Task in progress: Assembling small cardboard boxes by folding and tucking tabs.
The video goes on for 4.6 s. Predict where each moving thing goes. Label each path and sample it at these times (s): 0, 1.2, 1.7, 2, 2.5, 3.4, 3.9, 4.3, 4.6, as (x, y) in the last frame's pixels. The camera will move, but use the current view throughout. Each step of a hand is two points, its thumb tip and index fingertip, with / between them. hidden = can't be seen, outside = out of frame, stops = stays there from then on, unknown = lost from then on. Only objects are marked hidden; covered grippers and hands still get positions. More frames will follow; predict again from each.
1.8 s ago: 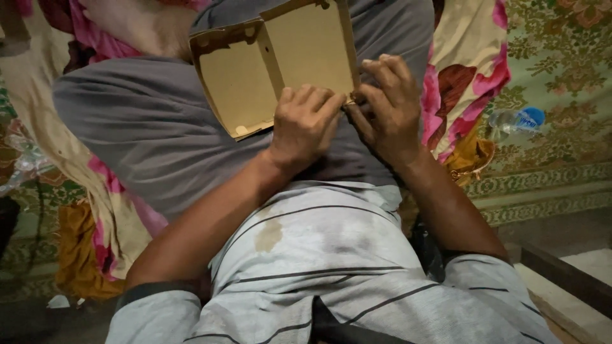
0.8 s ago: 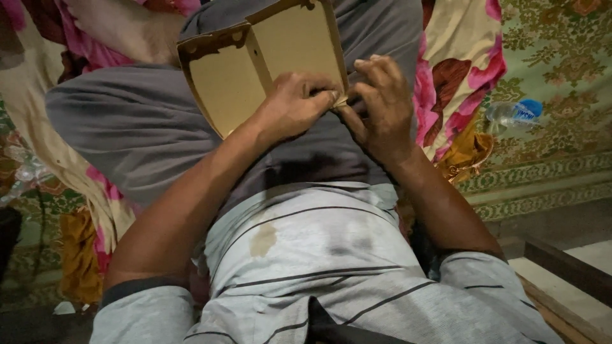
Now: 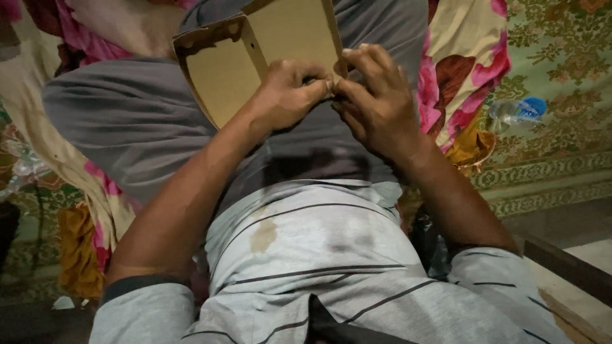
small brown cardboard clamshell box: (256, 52) (263, 63) (264, 64) (265, 68) (273, 76) (229, 34) (246, 23) (254, 16) (240, 25)
left hand: (326, 87)/(331, 85) (200, 83)/(158, 55) (204, 74)/(174, 52) (200, 66)/(179, 56) (212, 77)/(185, 42) (181, 33)/outside (187, 6)/outside (185, 6)/outside (154, 2)/(175, 13)
right hand: (336, 101)/(336, 79) (336, 86)/(336, 81) (334, 59)/(341, 23) (345, 62)/(337, 19) (337, 88)/(350, 34) outside outside (303, 23)/(300, 16) outside

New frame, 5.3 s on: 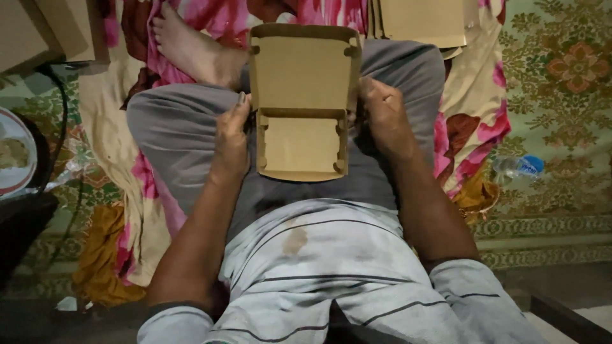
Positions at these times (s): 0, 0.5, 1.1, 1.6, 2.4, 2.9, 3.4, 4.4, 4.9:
small brown cardboard clamshell box: (303, 105) (302, 110) (297, 119) (302, 137) (304, 138) (305, 145) (310, 127) (294, 84) (296, 74)
left hand: (237, 98)/(258, 93) (258, 109)/(260, 93) (257, 112)/(254, 91) (259, 118)/(262, 103) (270, 117)/(270, 93) (269, 123)/(269, 99) (229, 106)/(247, 84) (291, 130)/(260, 88) (299, 138)/(256, 85)
right hand: (360, 86)/(354, 106) (352, 87)/(346, 105) (346, 106)/(341, 93) (343, 118)/(341, 109) (346, 114)/(341, 103) (325, 131)/(331, 95) (337, 100)/(334, 89) (329, 90)/(324, 83) (323, 103)/(321, 86)

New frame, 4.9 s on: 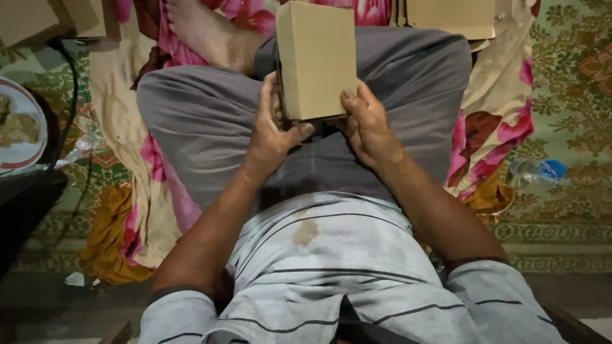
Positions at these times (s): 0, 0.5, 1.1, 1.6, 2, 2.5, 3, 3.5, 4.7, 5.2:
small brown cardboard clamshell box: (317, 61) (313, 74) (328, 103) (328, 101) (329, 106) (328, 109) (328, 110) (328, 110) (325, 99) (331, 98)
left hand: (315, 128)/(274, 70) (305, 118)/(271, 76) (322, 131)/(283, 76) (323, 133)/(288, 80) (313, 130)/(287, 81) (292, 113)/(287, 78) (296, 114)/(292, 80) (296, 113)/(292, 81) (314, 121)/(294, 87) (319, 129)/(300, 90)
right hand: (342, 93)/(340, 76) (311, 129)/(311, 107) (346, 143)/(350, 133) (322, 119)/(329, 92) (315, 121)/(325, 94) (316, 121)/(321, 99) (311, 116)/(315, 98) (312, 111)/(317, 95) (382, 108)/(380, 89) (379, 110)/(393, 85)

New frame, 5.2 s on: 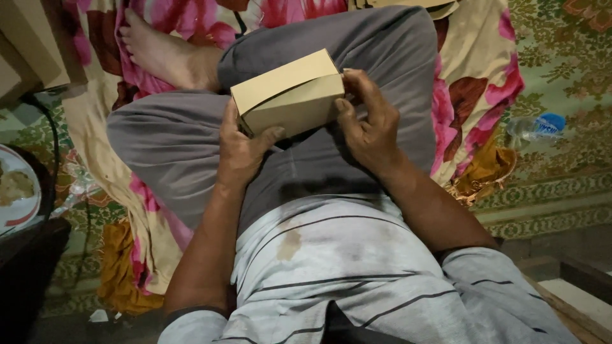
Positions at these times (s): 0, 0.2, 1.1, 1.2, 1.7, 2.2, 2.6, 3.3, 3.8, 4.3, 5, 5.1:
small brown cardboard clamshell box: (288, 97) (288, 98) (259, 119) (259, 119) (259, 120) (263, 114) (264, 110) (264, 107) (267, 106) (271, 115) (283, 132) (283, 133)
left hand: (284, 130)/(256, 93) (286, 130)/(261, 95) (251, 169)/(202, 118) (249, 167)/(206, 117) (250, 134)/(224, 107) (268, 120)/(243, 92) (266, 101)/(247, 83) (271, 99)/(243, 87) (271, 126)/(247, 78) (270, 136)/(237, 83) (247, 129)/(228, 104) (248, 127)/(228, 106)
right hand: (338, 99)/(346, 70) (336, 98)/(341, 77) (302, 121)/(304, 98) (300, 124)/(302, 101) (295, 127)/(296, 107) (298, 121)/(296, 107) (297, 118)/(292, 101) (299, 119)/(286, 100) (293, 112)/(291, 97) (291, 113)/(287, 64) (298, 106)/(292, 90) (295, 111)/(289, 92)

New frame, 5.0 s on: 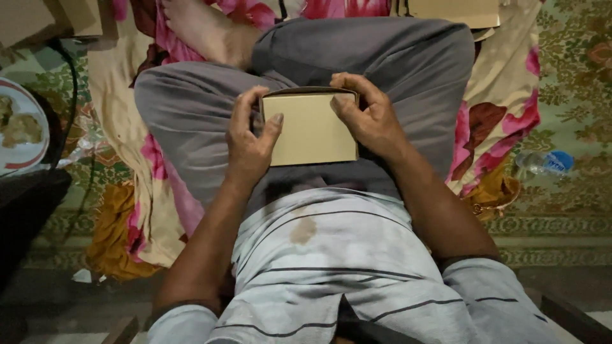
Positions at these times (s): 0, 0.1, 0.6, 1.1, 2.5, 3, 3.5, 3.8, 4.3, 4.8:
small brown cardboard clamshell box: (310, 126) (310, 127) (313, 134) (313, 140) outside stops
flat die-cut cardboard box blank: (453, 11) (453, 11) (453, 11) (453, 11) (453, 11) (453, 11) (453, 11) (453, 11) outside outside
left hand: (282, 116)/(267, 88) (282, 114)/(267, 89) (289, 109)/(288, 100) (286, 106)/(290, 107) (37, 29)/(87, 33) (161, 91)/(153, 73) (310, 47)/(304, 35) (312, 48)/(303, 41) (310, 46)/(308, 39) (311, 42)/(310, 36)
right hand: (335, 103)/(332, 86) (331, 107)/(330, 87) (333, 111)/(327, 101) (330, 116)/(322, 109) (363, 75)/(352, 65) (335, 103)/(332, 93) outside outside outside outside

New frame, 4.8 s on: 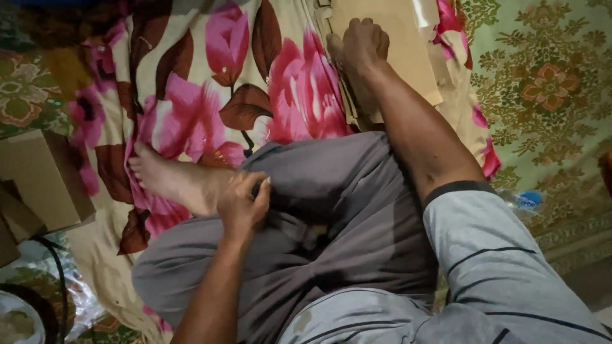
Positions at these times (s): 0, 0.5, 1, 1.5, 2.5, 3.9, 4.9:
flat die-cut cardboard box blank: (392, 53) (388, 53) (401, 40) (291, 177) (274, 272) (281, 249) (271, 259)
left hand: (266, 183)/(264, 178) (266, 182)/(264, 176) (257, 179)/(256, 176) (218, 165)/(225, 164) (221, 192)/(225, 178) (221, 217)/(230, 216) (205, 220)/(218, 219)
right hand: (333, 38)/(353, 40) (346, 37)/(350, 38) (388, 2)/outside (321, 175)/(317, 172) (330, 198)/(332, 173) (351, 238)/(359, 193) (352, 222)/(352, 187)

